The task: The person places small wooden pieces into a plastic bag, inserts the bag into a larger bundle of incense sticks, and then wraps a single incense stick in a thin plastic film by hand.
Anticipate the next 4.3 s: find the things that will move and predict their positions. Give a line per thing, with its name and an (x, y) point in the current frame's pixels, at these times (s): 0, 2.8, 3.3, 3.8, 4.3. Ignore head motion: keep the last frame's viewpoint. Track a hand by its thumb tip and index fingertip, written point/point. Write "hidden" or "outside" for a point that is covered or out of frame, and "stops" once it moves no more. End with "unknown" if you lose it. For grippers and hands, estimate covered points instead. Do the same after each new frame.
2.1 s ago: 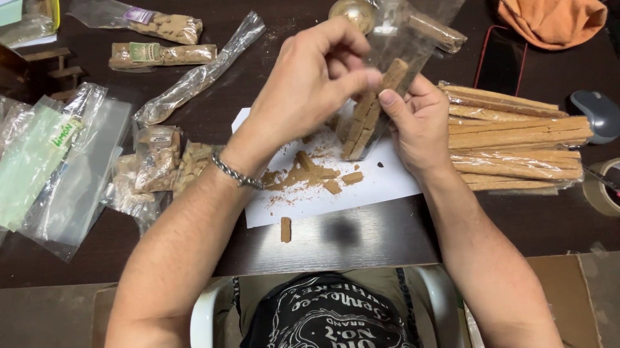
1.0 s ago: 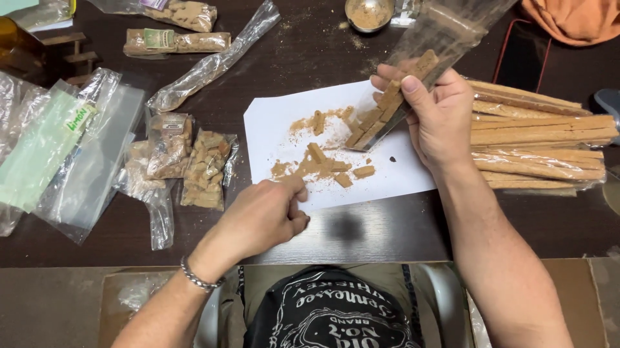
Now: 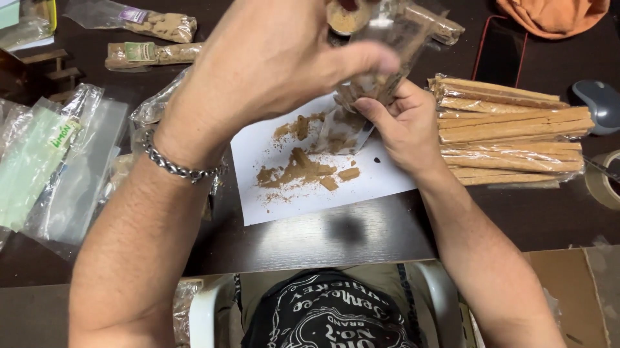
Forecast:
clear plastic bag of short brown incense pieces: (376, 82) (393, 140) (338, 232) (332, 232) (315, 234)
left hand: (398, 62)/(350, 13) (341, 167)/(343, 167) (302, 232)/(294, 235) (296, 221)/(294, 231) (285, 249)/(289, 245)
right hand: (356, 101)/(356, 88) (454, 57)/(449, 60) (409, 222)/(417, 228) (352, 252)/(343, 205) (347, 242)/(344, 235)

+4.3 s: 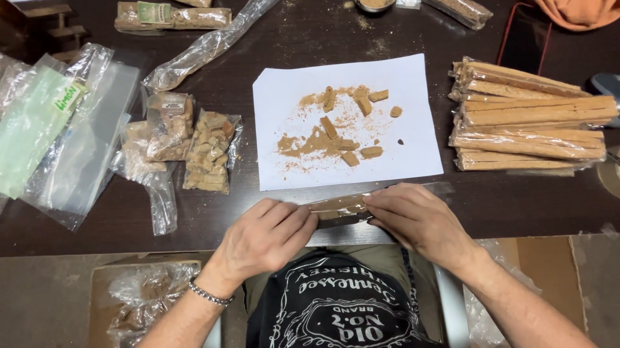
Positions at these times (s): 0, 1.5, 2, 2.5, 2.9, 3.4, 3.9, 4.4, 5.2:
clear plastic bag of short brown incense pieces: (339, 209) (328, 207) (327, 210) (321, 209) (323, 210) (333, 206) stops
left hand: (312, 222)/(314, 219) (307, 258)/(301, 252) (82, 305)/(82, 304) (13, 280)/(42, 274) (15, 286)/(17, 273) (318, 237)/(323, 249) (316, 210)/(312, 231) (316, 208)/(308, 229) (337, 254)/(312, 218)
right hand: (370, 219)/(366, 212) (353, 232)/(332, 219) (353, 234)/(331, 221) (349, 234)/(329, 222) (351, 235)/(330, 223) (357, 234)/(336, 218) stops

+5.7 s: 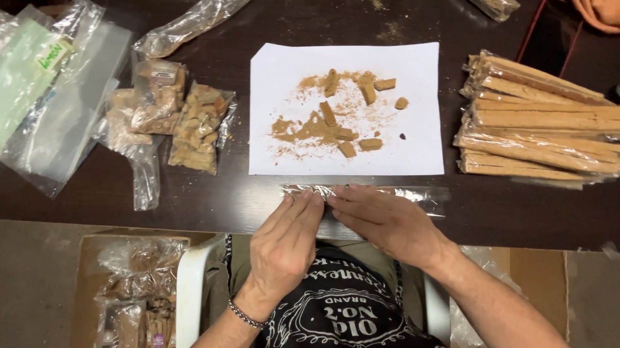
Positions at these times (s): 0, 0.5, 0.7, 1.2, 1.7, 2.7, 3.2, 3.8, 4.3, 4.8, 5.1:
left hand: (307, 215)/(320, 200) (323, 212)/(334, 203) (322, 212)/(333, 203) (321, 213)/(333, 204) (320, 211)/(332, 205) (322, 212)/(332, 206) (327, 213)/(338, 210) (334, 222)/(344, 213) (332, 222)/(343, 212) (366, 239)/(354, 215) (357, 239)/(363, 236)
right hand: (349, 228)/(334, 216) (349, 227)/(340, 216) (362, 235)/(352, 222) (386, 225)/(384, 196) (394, 222)/(385, 215) (414, 214)/(405, 203) (413, 251)/(401, 232) (395, 251)/(389, 246) (365, 242)/(364, 241) (361, 226)/(352, 189) (362, 225)/(350, 183)

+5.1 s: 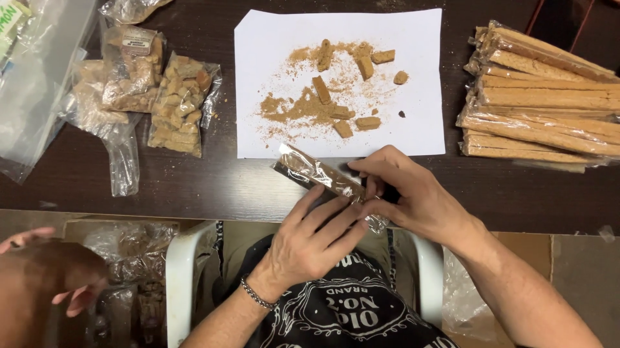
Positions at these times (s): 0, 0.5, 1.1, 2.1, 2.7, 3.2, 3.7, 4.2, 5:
left hand: (357, 226)/(363, 223) (361, 202)/(367, 175) (360, 200)/(364, 180) (357, 210)/(365, 205) (363, 205)/(362, 205) (361, 210)/(364, 200) (119, 247)/(139, 245) (13, 251)/(56, 245) (318, 264)/(322, 273)
right hand: (361, 211)/(349, 167) (362, 213)/(353, 152) (379, 246)/(383, 223) (368, 226)/(369, 218) (370, 232)/(368, 224) (366, 233)/(363, 223) (362, 232)/(362, 225) (364, 229)/(363, 224) (368, 239)/(365, 227)

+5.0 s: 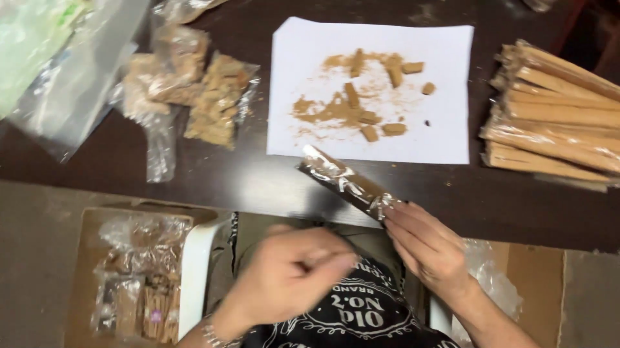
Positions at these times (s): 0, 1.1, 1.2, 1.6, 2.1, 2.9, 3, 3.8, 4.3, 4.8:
clear plastic bag of short brown incense pieces: (349, 184) (357, 180) (358, 179) (357, 178) (357, 180) (356, 181) (360, 187) (469, 207) (594, 211) (566, 198)
left hand: (343, 252)/(346, 261) (377, 208)/(366, 219) (379, 207)/(364, 217) (386, 220)/(391, 212) (378, 227)/(397, 212) (382, 239)/(398, 216) (387, 235)/(394, 201) (432, 217)/(454, 177) (505, 199)/(524, 178) (473, 289)/(500, 238)
right hand: (388, 237)/(385, 225) (391, 228)/(388, 224) (392, 225)/(387, 225) (389, 231)/(389, 225) (392, 233)/(391, 227) (387, 233)/(407, 202) (389, 234)/(410, 202) (464, 212)/(474, 198) outside (516, 238)/(561, 206)

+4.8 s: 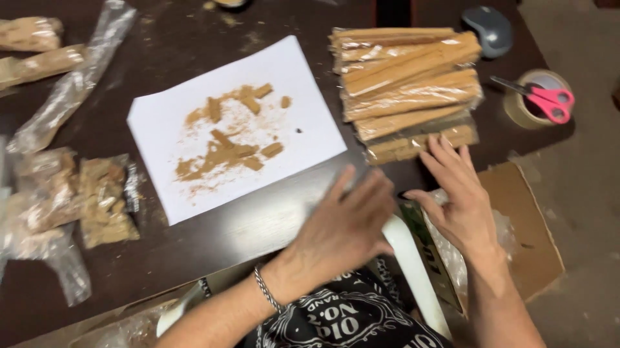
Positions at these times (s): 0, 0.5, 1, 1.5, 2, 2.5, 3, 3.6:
left hand: (392, 258)/(394, 203) (360, 276)/(357, 208) (169, 256)/(143, 240) (167, 246)/(155, 243) (158, 246)/(147, 242) stops
right hand: (409, 195)/(423, 153) (444, 185)/(329, 171) (327, 204)/(336, 164) (311, 192)/(309, 183) (303, 198)/(303, 188) (306, 200)/(301, 191) stops

